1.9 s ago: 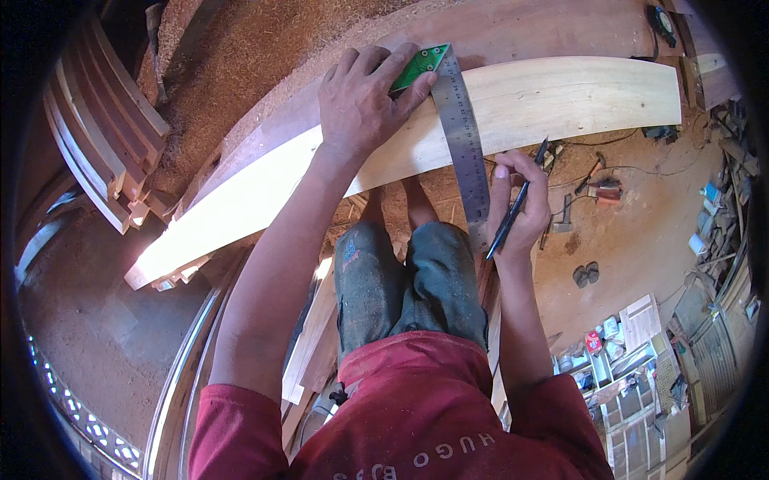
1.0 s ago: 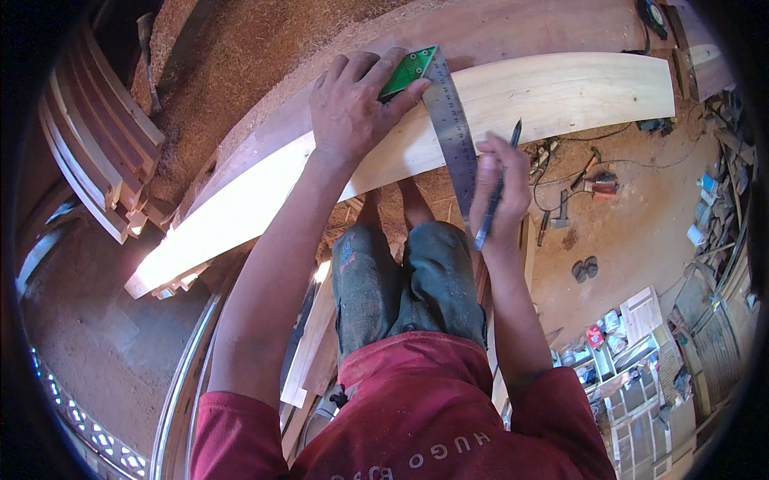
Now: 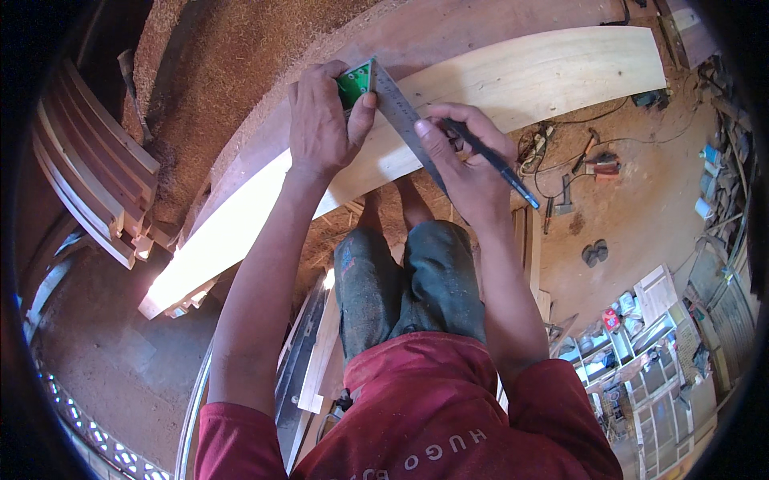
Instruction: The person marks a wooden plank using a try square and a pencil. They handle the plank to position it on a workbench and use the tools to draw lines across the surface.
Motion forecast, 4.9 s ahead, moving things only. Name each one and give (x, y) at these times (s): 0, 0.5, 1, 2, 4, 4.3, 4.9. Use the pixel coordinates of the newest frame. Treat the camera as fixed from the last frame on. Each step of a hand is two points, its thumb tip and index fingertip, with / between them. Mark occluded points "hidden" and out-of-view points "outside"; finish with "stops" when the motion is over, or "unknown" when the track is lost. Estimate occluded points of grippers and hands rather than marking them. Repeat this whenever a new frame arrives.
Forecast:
try square with green handle: (396, 110) (389, 130) (399, 124) (398, 116) (322, 170) stops
black pen: (490, 157) (442, 207) (422, 196) (418, 189) (403, 271) stops
left hand: (376, 98)/(346, 69) (356, 119)/(319, 55) (348, 55)/(367, 51) (364, 77)/(371, 48) (295, 133)/(295, 96) (301, 140)/(297, 98) (300, 138)/(299, 98)
right hand: (429, 122)/(433, 111) (418, 164)/(420, 155) (407, 157)/(410, 149) (403, 148)/(406, 143) (381, 243)/(391, 243) stops

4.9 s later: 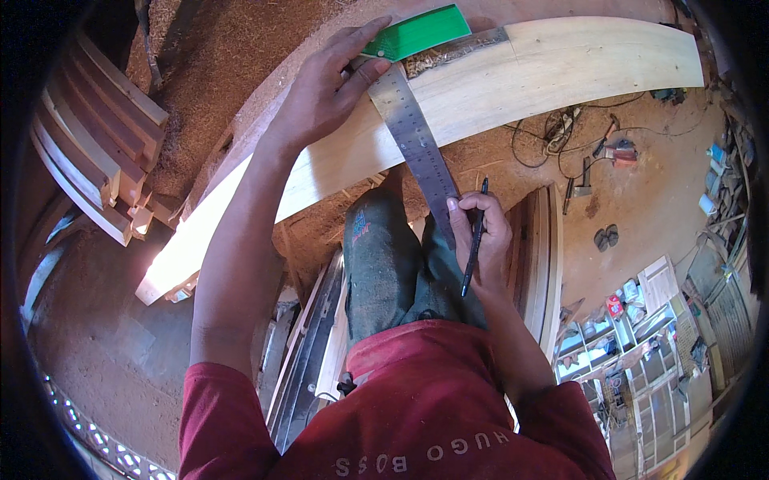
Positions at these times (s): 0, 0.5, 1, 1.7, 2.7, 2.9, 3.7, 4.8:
try square with green handle: (401, 113) (402, 112) (405, 113) (402, 112) (461, 56) (481, 62) (486, 74) (481, 75)
black pen: (476, 238) (476, 238) (477, 237) (475, 235) (532, 207) (530, 200) (530, 208) (591, 174)
left hand: (384, 67)/(386, 23) (388, 67)/(389, 19) (391, 68)/(393, 22) (389, 66)/(391, 22) outside (464, 0)/outside (507, 13)/outside (508, 13)/outside
right hand: (449, 206)/(461, 205) (450, 205)/(461, 205) (454, 204)/(465, 205) (449, 205)/(461, 204) (489, 194)/(517, 160) (502, 176)/(533, 154) (504, 189)/(528, 163) (582, 121)/(563, 95)

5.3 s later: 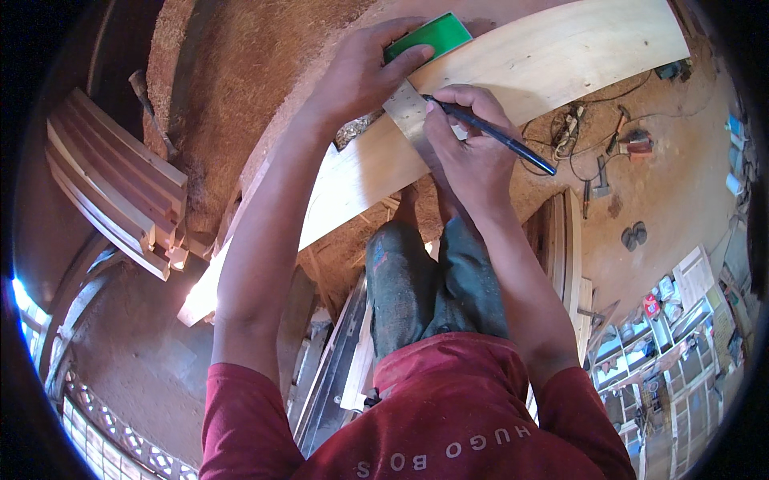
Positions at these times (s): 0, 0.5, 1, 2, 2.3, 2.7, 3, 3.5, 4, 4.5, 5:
try square with green handle: (411, 114) (414, 115) (412, 115) (418, 116) (390, 134) (355, 165) (345, 180) (360, 160) stops
black pen: (490, 133) (491, 134) (489, 135) (512, 136) (614, 209) (499, 186) (469, 156) (486, 134) (479, 141) stops
left hand: (429, 53)/(422, 25) (436, 55)/(426, 25) (433, 53)/(423, 23) (429, 48)/(422, 21) (277, 116)/(292, 106) (271, 200)/(263, 191) (307, 199)/(273, 183) (347, 189)/(329, 168) stops
right hand: (432, 107)/(438, 97) (436, 108)/(444, 99) (435, 107)/(444, 101) (451, 101)/(460, 96) (607, 162)/(606, 137) (471, 162)/(480, 124) (446, 142)/(441, 124) (457, 120)/(462, 97) (452, 123)/(452, 108) stops

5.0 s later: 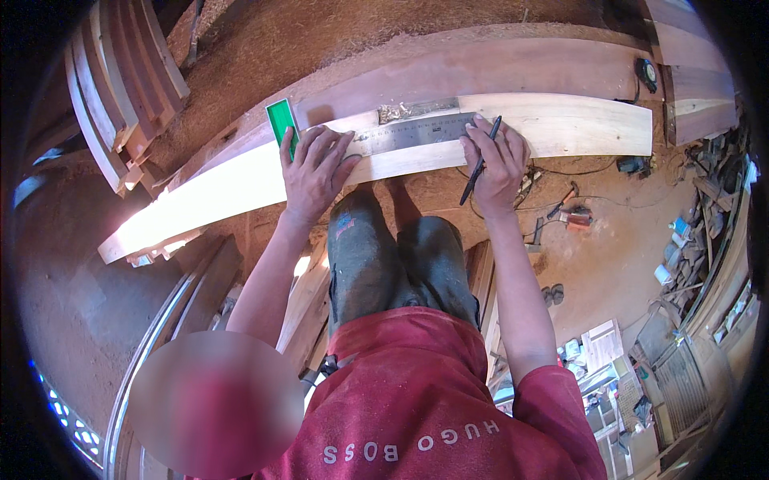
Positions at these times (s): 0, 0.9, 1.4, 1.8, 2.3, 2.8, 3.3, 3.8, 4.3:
black pen: (481, 161) (480, 160) (480, 160) (480, 159) (479, 157) (484, 151) (432, 107) (424, 107) (502, 104)
left hand: (355, 159)/(350, 134) (354, 159)/(349, 136) (355, 158)/(350, 135) (355, 158)/(350, 135) (357, 165)/(348, 136) (351, 184)/(350, 135) (351, 187)/(353, 134) unknown

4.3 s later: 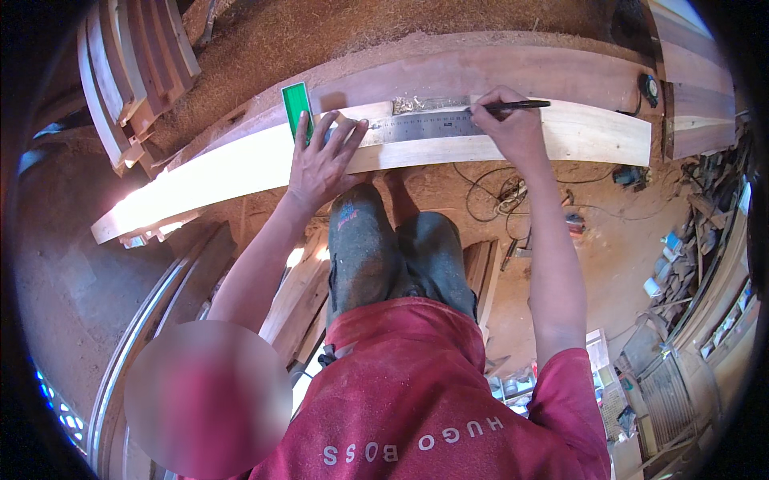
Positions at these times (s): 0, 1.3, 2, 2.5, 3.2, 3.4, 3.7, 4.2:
try square with green handle: (392, 128) (394, 128) (388, 128) (376, 135) (556, 250) (550, 262) (578, 239) (582, 160)
black pen: (511, 106) (495, 100) (557, 170) (530, 217) (517, 300) (504, 307) (543, 272) (567, 211)
pale curved plank with a notch: (377, 146) (377, 146) (377, 146) (377, 146) (377, 146) (377, 146) (370, 121) (307, 133)
left hand: (357, 176)/(366, 124) (362, 172)/(367, 122) (368, 153)/(364, 116) (363, 133)/(360, 119) (362, 167)/(378, 103) (351, 167)/(372, 103) (348, 165)/(358, 93) (327, 166)/(309, 92)
right hand: (472, 109)/(478, 109) (479, 107)/(485, 102) (540, 171)/(534, 162) (526, 221)/(546, 205) (530, 275)/(528, 273) (524, 284)/(521, 286) (543, 259)/(547, 259) (564, 199)/(564, 201)

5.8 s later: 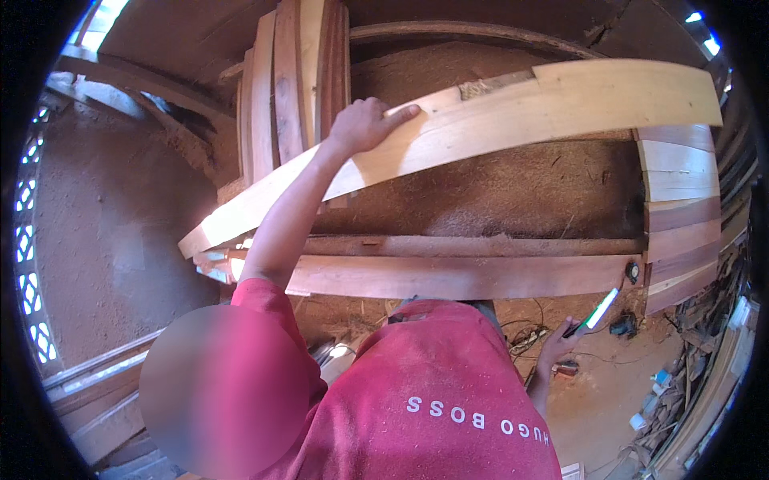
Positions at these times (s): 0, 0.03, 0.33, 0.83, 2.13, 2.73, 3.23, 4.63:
try square with green handle: (595, 316) (594, 314) (573, 310) (562, 285) (437, 310) (463, 348) (451, 374) (541, 285)
black pen: (570, 331) (569, 332) (559, 333) (554, 317) (468, 302) (497, 344) (498, 373) (558, 308)
pale curved plank with a notch: (430, 130) (432, 121) (422, 57) (403, 54) (309, 372) stops
left hand: (415, 114)/(381, 128) (415, 105)/(382, 122) (395, 45)/(370, 70) (367, 88)/(352, 81) outside outside outside outside
right hand: (573, 319)/(575, 322) (573, 319)/(575, 322) (559, 322)/(560, 326) (552, 310)/(555, 312) (470, 311)/(479, 303) (494, 352)/(501, 346) (481, 379)/(486, 374) (544, 334)/(545, 313)

